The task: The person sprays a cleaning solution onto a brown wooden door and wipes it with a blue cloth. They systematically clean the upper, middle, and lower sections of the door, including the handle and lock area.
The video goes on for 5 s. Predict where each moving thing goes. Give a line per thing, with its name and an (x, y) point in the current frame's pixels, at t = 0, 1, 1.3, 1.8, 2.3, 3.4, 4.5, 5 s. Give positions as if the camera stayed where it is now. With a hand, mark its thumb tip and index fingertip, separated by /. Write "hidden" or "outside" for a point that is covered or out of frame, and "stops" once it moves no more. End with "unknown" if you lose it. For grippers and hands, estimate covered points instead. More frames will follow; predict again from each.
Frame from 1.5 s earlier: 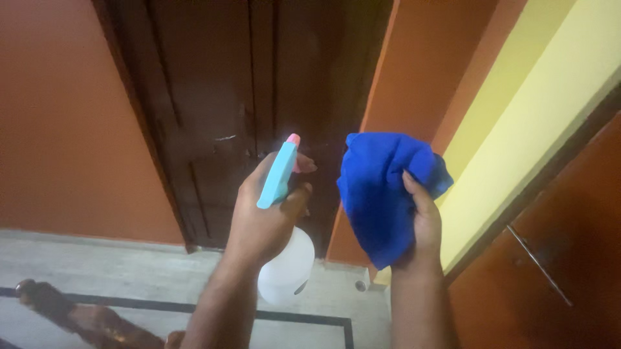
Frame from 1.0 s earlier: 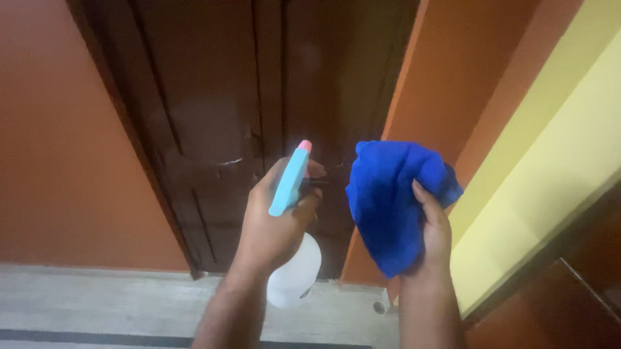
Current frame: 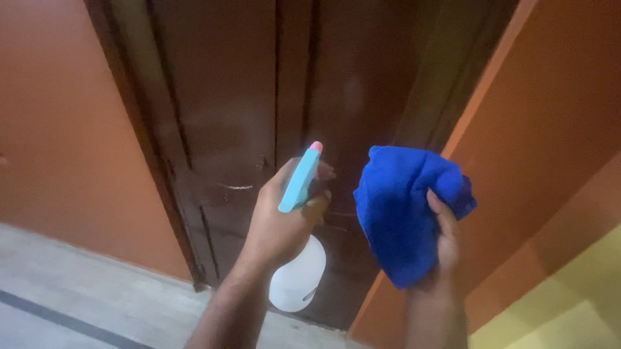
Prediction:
white spray bottle with turquoise trigger head: (301, 259) (283, 197) (272, 183) (276, 179) (291, 182) (287, 165) (283, 133) (283, 120)
blue cloth: (407, 207) (386, 169) (365, 165) (357, 163) (419, 148) (447, 103) (466, 3) outside
left hand: (325, 197)/(326, 171) (311, 145)/(316, 125) (302, 135)/(309, 117) (307, 138)/(313, 114) (314, 137)/(321, 123) (316, 115)/(324, 87) (310, 79)/(314, 86) (313, 70)/(324, 31)
right hand: (434, 197)/(413, 172) (410, 159)/(394, 135) (384, 155)/(370, 130) (371, 156)/(359, 125) (404, 142)/(437, 128) (434, 97)/(461, 88) (433, 21)/outside (413, 18)/outside

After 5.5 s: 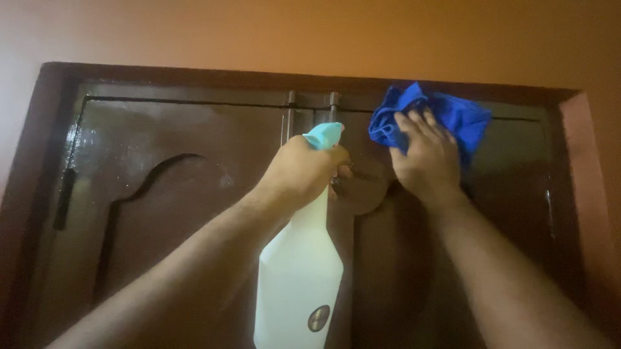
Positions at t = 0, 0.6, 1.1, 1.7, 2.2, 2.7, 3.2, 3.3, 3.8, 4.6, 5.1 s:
white spray bottle with turquoise trigger head: (305, 247) (304, 245) (307, 246) (306, 239) (302, 236) (311, 235) (311, 241) (312, 243) (318, 253) (319, 261) (327, 263)
blue cloth: (431, 120) (376, 112) (378, 126) (450, 114) (476, 120) (458, 121) (410, 113) (400, 116) (420, 117) (470, 121) (470, 128)
left hand: (339, 155)/(343, 169) (344, 152)/(344, 170) (348, 148)/(347, 174) (347, 144)/(346, 164) (342, 139)/(347, 142) (346, 143)/(343, 162) (348, 148)/(350, 167) (350, 148)/(349, 167) (359, 156)/(357, 176) (357, 164)/(356, 184) (373, 164)/(364, 190)
right hand: (393, 141)/(401, 114) (333, 164)/(344, 118) (351, 167)/(350, 137) (417, 132)/(420, 105) (444, 127)/(461, 104) (413, 128)/(426, 102) (368, 136)/(375, 108) (357, 150)/(359, 116) (396, 153)/(385, 121) (442, 134)/(450, 106) (444, 137)/(459, 119)

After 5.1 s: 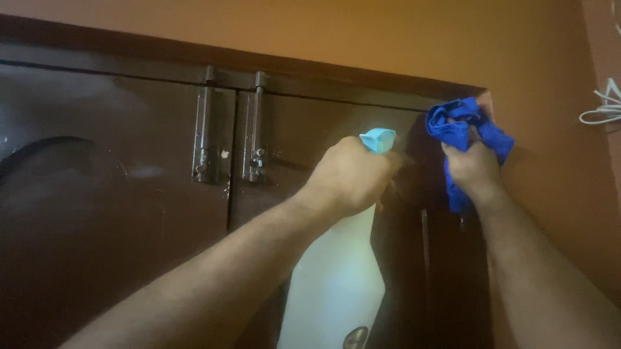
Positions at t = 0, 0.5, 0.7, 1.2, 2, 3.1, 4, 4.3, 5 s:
white spray bottle with turquoise trigger head: (343, 260) (348, 265) (351, 270) (353, 266) (335, 253) (350, 247) (348, 246) (344, 240) (341, 231)
blue cloth: (468, 134) (479, 146) (476, 139) (457, 129) (487, 126) (451, 121) (454, 137) (455, 121) (406, 107)
left hand: (400, 160)/(383, 186) (396, 164)/(395, 184) (397, 171)/(390, 191) (396, 166)/(388, 189) (382, 148)/(374, 171) (394, 145)/(387, 165) (396, 144)/(390, 160) (397, 139)/(387, 162) (388, 130)/(372, 151)
right hand: (444, 140)/(457, 124) (436, 155)/(447, 126) (433, 152)/(444, 124) (413, 150)/(421, 121) (452, 138)/(465, 112) (421, 146)/(414, 116) (425, 152)/(422, 126) (427, 120)/(441, 95) (372, 117)/(370, 87)

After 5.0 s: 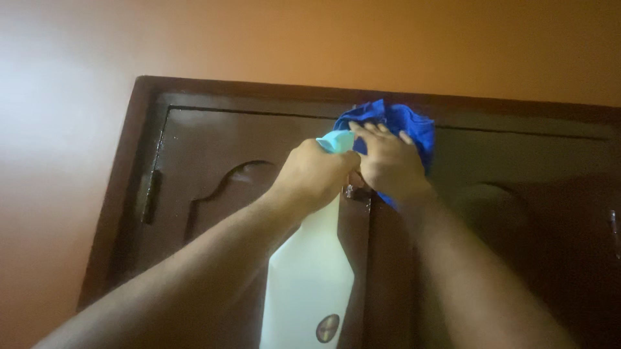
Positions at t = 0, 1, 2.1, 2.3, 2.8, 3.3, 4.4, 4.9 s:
white spray bottle with turquoise trigger head: (314, 253) (313, 251) (317, 246) (316, 247) (315, 245) (311, 233) (314, 240) (304, 235)
blue cloth: (390, 134) (425, 142) (392, 140) (386, 142) (423, 137) (433, 141) (390, 143) (438, 140)
left hand: (351, 161)/(343, 179) (352, 162)/(351, 180) (352, 160)/(353, 178) (354, 160)/(356, 179) (352, 154)/(351, 173) (348, 144)/(348, 158) (352, 144)/(349, 162) (341, 135)/(338, 150)
right hand: (359, 146)/(355, 119) (373, 148)/(377, 112) (349, 166)/(353, 133) (345, 165)/(352, 136) (389, 130)/(396, 114) (389, 136)/(399, 115) (351, 156)/(351, 126) (401, 140)/(418, 114)

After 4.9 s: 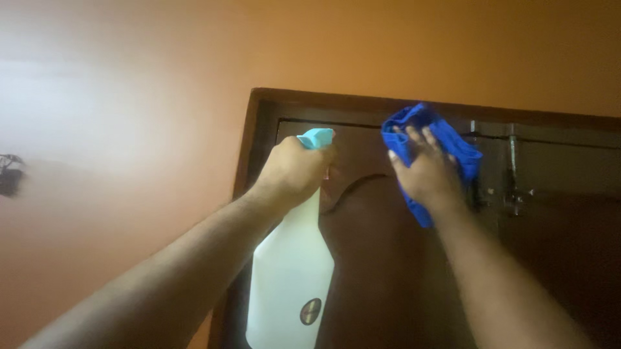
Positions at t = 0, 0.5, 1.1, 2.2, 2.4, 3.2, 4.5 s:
white spray bottle with turquoise trigger head: (296, 243) (282, 230) (286, 241) (280, 238) (280, 238) (277, 243) (282, 266)
blue cloth: (431, 151) (449, 151) (412, 144) (400, 147) (409, 146) (359, 142) (416, 152)
left hand: (331, 148)/(329, 163) (315, 139)/(308, 162) (322, 144)/(319, 170) (317, 148)/(314, 170) (314, 150)/(314, 170) (314, 155)/(311, 170) (317, 179)/(313, 190)
right hand: (394, 151)/(411, 126) (402, 151)/(413, 125) (370, 146)/(384, 121) (367, 149)/(367, 127) (373, 147)/(377, 123) (322, 153)/(330, 123) (383, 155)/(395, 130)

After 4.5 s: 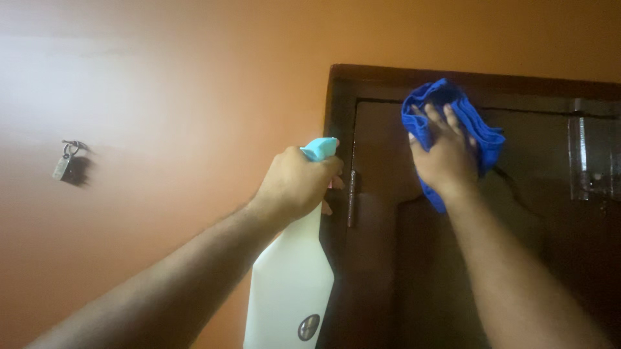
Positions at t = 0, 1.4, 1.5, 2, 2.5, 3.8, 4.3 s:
white spray bottle with turquoise trigger head: (296, 256) (292, 273) (291, 274) (290, 277) (291, 283) (287, 293) (287, 295)
blue cloth: (451, 131) (370, 148) (370, 150) (380, 157) (405, 148) (369, 215) (387, 179)
left hand: (334, 163)/(331, 175) (333, 179)/(332, 197) (332, 181)/(331, 199) (334, 183)/(334, 205) (333, 192)/(332, 190) (327, 198)/(326, 213) (332, 204)/(327, 220)
right hand: (411, 134)/(427, 106) (331, 172)/(335, 144) (332, 173)/(333, 147) (348, 173)/(343, 150) (371, 155)/(371, 132) (345, 240)/(341, 206) (351, 180)/(353, 154)

